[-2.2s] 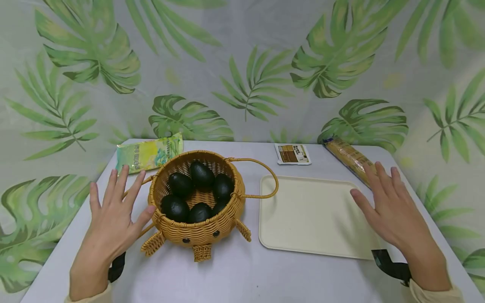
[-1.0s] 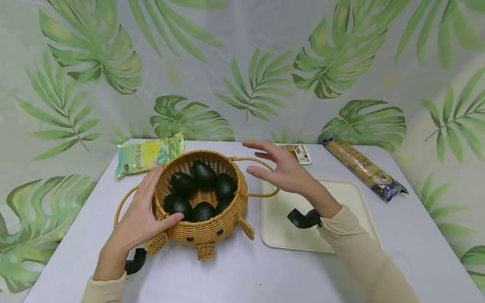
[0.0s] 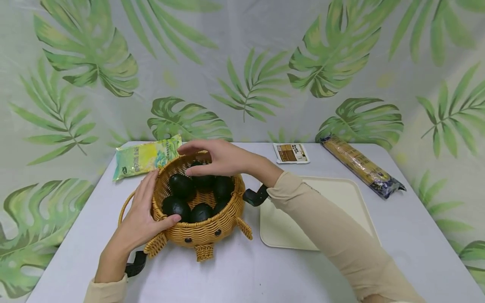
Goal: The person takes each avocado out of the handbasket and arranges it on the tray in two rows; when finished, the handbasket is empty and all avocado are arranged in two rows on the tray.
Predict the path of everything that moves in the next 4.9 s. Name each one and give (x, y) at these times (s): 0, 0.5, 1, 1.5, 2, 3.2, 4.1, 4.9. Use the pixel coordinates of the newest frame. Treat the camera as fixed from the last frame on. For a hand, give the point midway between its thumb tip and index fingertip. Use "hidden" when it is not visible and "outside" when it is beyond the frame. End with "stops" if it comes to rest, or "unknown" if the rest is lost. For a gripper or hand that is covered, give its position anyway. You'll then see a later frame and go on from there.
dark green avocado: (181, 184) (181, 184) (181, 184) (183, 182) (183, 183) (187, 194) stops
right hand: (186, 162) (171, 175) (175, 181) (177, 183) (182, 183) (187, 195) (188, 199) (186, 192)

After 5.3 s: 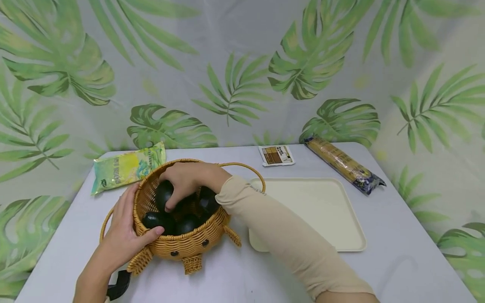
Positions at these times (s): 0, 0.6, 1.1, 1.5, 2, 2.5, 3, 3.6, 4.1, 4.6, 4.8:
dark green avocado: (166, 196) (165, 194) (168, 195) (174, 196) (184, 194) (202, 193) (228, 191) (249, 184) (261, 181) (271, 175) (279, 174)
left hand: (156, 202) (155, 202) (155, 202) (155, 202) (155, 202) (155, 202) (154, 202) (148, 208) (150, 203) stops
right hand: (166, 194) (165, 189) (168, 189) (173, 192) (184, 191) (204, 190) (229, 188) (251, 181) (264, 177) (276, 173) (284, 170)

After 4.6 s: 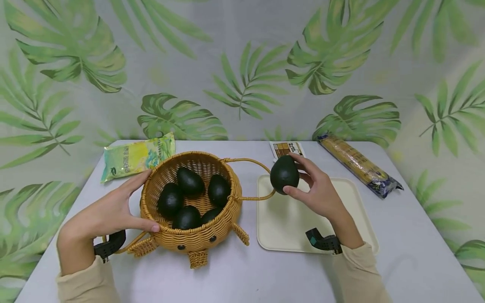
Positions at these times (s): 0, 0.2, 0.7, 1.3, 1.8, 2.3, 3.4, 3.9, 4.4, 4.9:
dark green avocado: (284, 174) (293, 173) (293, 179) (276, 186) (271, 188) (270, 188) (270, 192) stops
right hand: (289, 172) (297, 169) (295, 175) (282, 180) (275, 182) (275, 183) (282, 178) (269, 168) (243, 167) (217, 172)

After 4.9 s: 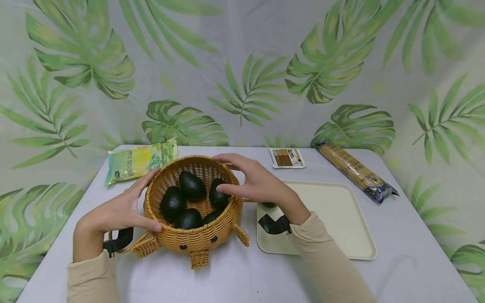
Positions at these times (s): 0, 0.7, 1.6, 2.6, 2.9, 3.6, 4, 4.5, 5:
right hand: (220, 174) (195, 186) (182, 204) (179, 212) (182, 217) (190, 214) stops

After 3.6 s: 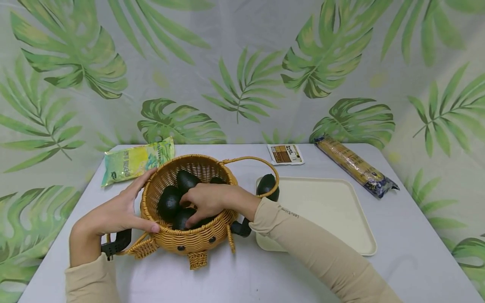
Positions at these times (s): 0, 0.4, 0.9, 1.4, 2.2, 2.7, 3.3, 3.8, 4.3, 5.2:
dark green avocado: (185, 220) (185, 220) (185, 219) (185, 218) (181, 217) (178, 217) (180, 220) (182, 222) (180, 216) (183, 203)
right hand: (187, 214) (190, 217) (191, 216) (190, 215) (187, 213) (184, 214) (184, 221) (185, 219) (181, 217) (185, 197)

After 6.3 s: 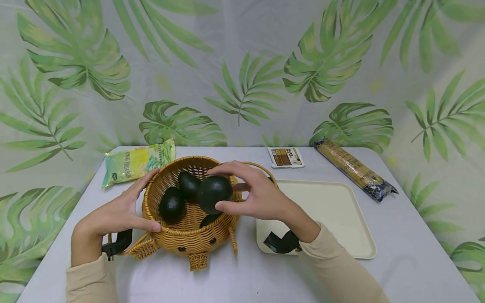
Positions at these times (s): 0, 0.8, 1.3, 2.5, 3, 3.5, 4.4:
dark green avocado: (215, 194) (246, 196) (263, 187) (294, 172) (298, 176) (297, 178) (292, 191)
right hand: (217, 190) (252, 191) (269, 180) (300, 158) (302, 159) (301, 160) (292, 176)

